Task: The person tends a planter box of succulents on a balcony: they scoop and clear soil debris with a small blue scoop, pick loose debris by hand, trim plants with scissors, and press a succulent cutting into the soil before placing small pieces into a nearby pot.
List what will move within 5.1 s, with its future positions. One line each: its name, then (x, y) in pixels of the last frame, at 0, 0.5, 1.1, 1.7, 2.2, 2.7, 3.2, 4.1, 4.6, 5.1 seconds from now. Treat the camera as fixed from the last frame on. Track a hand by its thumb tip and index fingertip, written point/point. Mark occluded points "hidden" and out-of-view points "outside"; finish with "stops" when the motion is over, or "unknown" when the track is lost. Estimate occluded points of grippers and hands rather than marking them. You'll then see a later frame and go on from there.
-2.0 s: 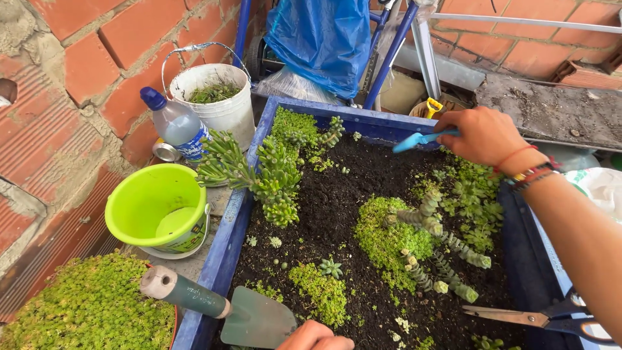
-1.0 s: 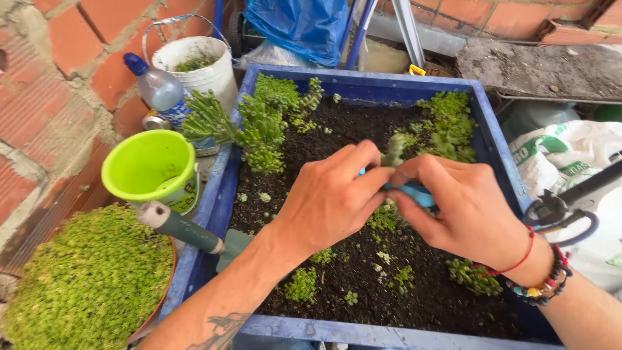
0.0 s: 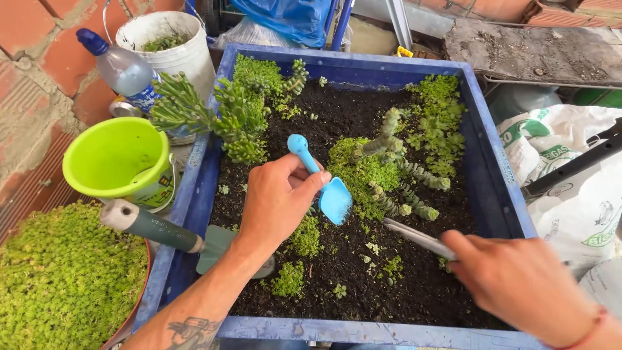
small blue plastic scoop: (322, 181) (320, 181) (323, 179) (323, 177) (313, 167) (315, 180) (315, 176) stops
blue-handled scissors: (449, 253) (406, 240) (392, 228) (388, 225) (407, 230) (401, 224) (404, 209) (407, 208) (400, 216) (392, 220)
left hand: (323, 180)/(319, 178) (319, 179)/(318, 178) (323, 184)/(324, 176) (324, 181)/(322, 169) (304, 173)/(305, 157) (301, 166)/(302, 154) (303, 167)/(299, 156) stops
right hand: (457, 264)/(469, 256) (424, 255)/(404, 226) (403, 240)/(406, 221) (394, 234)/(403, 222) (408, 240)/(415, 225) (405, 237)/(405, 222) (422, 226)/(406, 208) (424, 226)/(411, 209) (414, 233)/(403, 213) (410, 242)/(395, 216)

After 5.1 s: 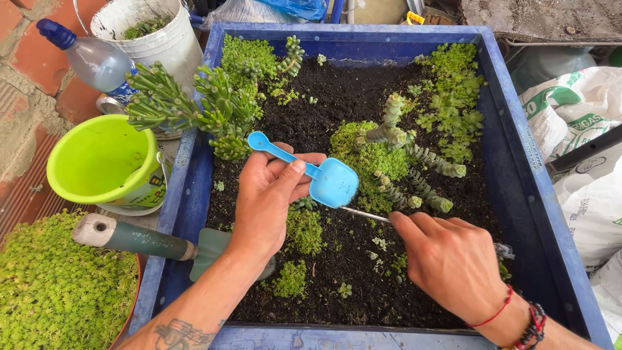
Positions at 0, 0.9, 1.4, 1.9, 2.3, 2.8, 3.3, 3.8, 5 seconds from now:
small blue plastic scoop: (312, 171) (305, 170) (306, 167) (299, 167) (327, 198) (329, 189) (347, 196) (341, 202) (107, 149)
blue-handled scissors: (395, 222) (421, 210) (405, 222) (430, 222) (509, 207) (485, 214) (503, 227) stops
left hand: (298, 166)/(292, 153) (293, 165)/(288, 147) (294, 160)/(289, 143) (293, 169)/(290, 144) (334, 204)/(331, 192) (331, 197)/(337, 164) (345, 209)/(345, 194) (284, 230)/(274, 181) (206, 249)/(211, 254)
right hand: (415, 241)/(398, 214) (428, 219)/(422, 203) (420, 239)/(401, 210) (431, 231)/(431, 210) (514, 210)/(510, 208) (487, 211)/(487, 211) (379, 210)/(381, 159) (373, 196)/(372, 179) (95, 134)/(104, 121)

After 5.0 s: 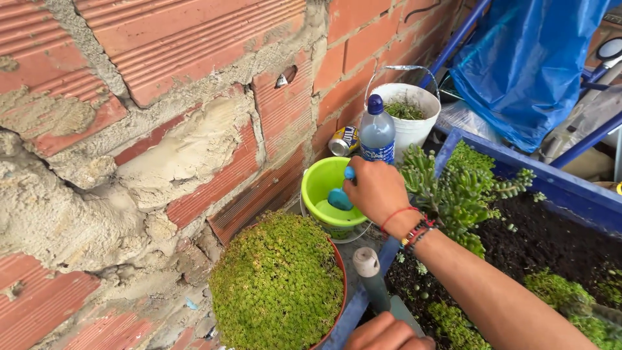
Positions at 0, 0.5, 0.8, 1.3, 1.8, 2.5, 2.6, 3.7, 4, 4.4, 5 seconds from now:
small blue plastic scoop: (343, 192) (344, 198) (358, 203) stops
green garden trowel: (383, 307) (383, 307) (383, 307) (408, 308) (536, 280) (596, 284) (588, 283) (429, 254) (369, 186) (327, 132) (323, 153)
left hand: (429, 340)/(429, 346) (425, 335)/(429, 333) (378, 333)/(389, 330) (369, 339)/(369, 334) (482, 312)/(472, 296) (430, 315)/(450, 288) (456, 331)/(445, 324) (447, 277)/(439, 253) (379, 196)/(373, 178) (335, 134)/(328, 127) (327, 153)/(316, 154)
right hand: (351, 182)/(361, 175) (353, 195)/(343, 195) (366, 268)/(363, 244) (394, 296)/(410, 277) (600, 254)/outside outside outside outside/(494, 334) outside outside outside

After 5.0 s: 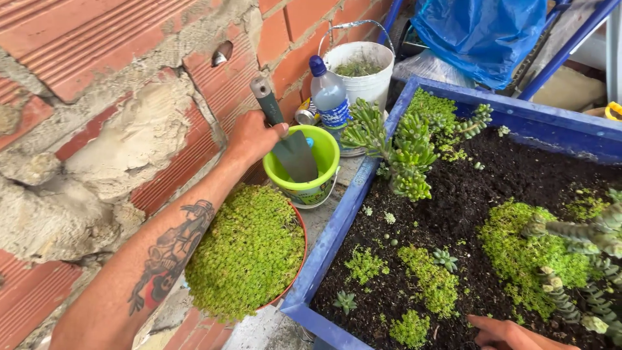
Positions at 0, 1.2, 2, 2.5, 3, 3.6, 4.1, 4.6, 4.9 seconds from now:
green garden trowel: (281, 131) (300, 157) stops
left hand: (282, 130)/(273, 133) (318, 180)/(304, 171) (458, 304)/(460, 289) (461, 307)/(466, 296) (469, 308)/(474, 302) (512, 323)/(514, 326) (577, 337)/(565, 340) (463, 326)/(489, 325) (505, 314)/(521, 300)
right hand: outside/(468, 320) (528, 349)/(519, 310) outside/(606, 336) outside outside outside outside outside outside

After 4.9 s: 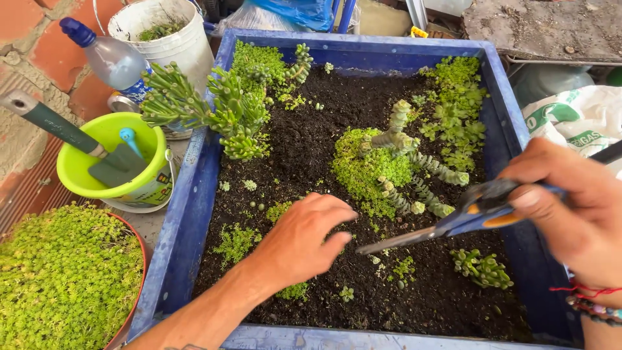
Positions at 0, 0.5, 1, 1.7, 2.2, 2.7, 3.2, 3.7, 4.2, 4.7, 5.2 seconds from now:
blue-handled scissors: (432, 232) (392, 219) (392, 235) (610, 135) (546, 104) (568, 110) (559, 108) (522, 112) (506, 114) (510, 108) (501, 109)
left hand: (341, 236)/(353, 218) (354, 220)/(349, 222) (350, 215)/(349, 207) (346, 229)/(350, 233) (403, 201)/(407, 199) (399, 200)/(406, 186) (399, 208)/(410, 188) (367, 200)/(359, 198) (376, 194)/(359, 194) (338, 170)/(339, 171) (364, 178)/(355, 183)
right hand: (510, 194)/(501, 191) (489, 224)/(462, 213) (450, 259)/(427, 218) (618, 213)/outside (483, 149)/(512, 118) (478, 150)/(499, 119) (477, 150)/(496, 121) (480, 155)/(499, 126) (482, 157)/(498, 129) (487, 153)/(504, 128) (483, 155)/(501, 135)

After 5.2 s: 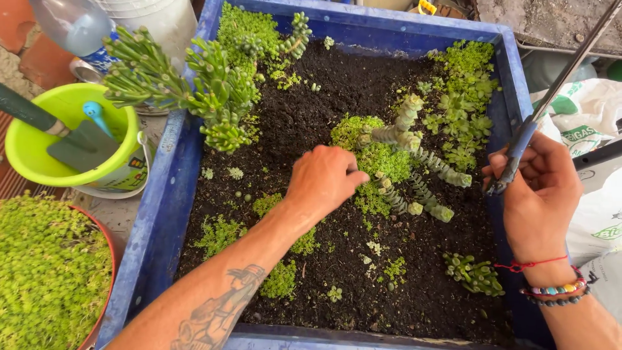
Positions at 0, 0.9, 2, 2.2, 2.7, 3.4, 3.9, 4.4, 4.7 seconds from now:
blue-handled scissors: (535, 117) (531, 130) (540, 128) (537, 127) (532, 129) (533, 129) (528, 128) stops
left hand: (363, 175)/(352, 180) (360, 191)/(353, 192) (368, 203)/(377, 202) (343, 200)/(343, 208) (328, 143)/(328, 146) (324, 136)/(322, 142) (330, 144)/(315, 158) (322, 157)/(323, 157) (329, 160)/(325, 166)

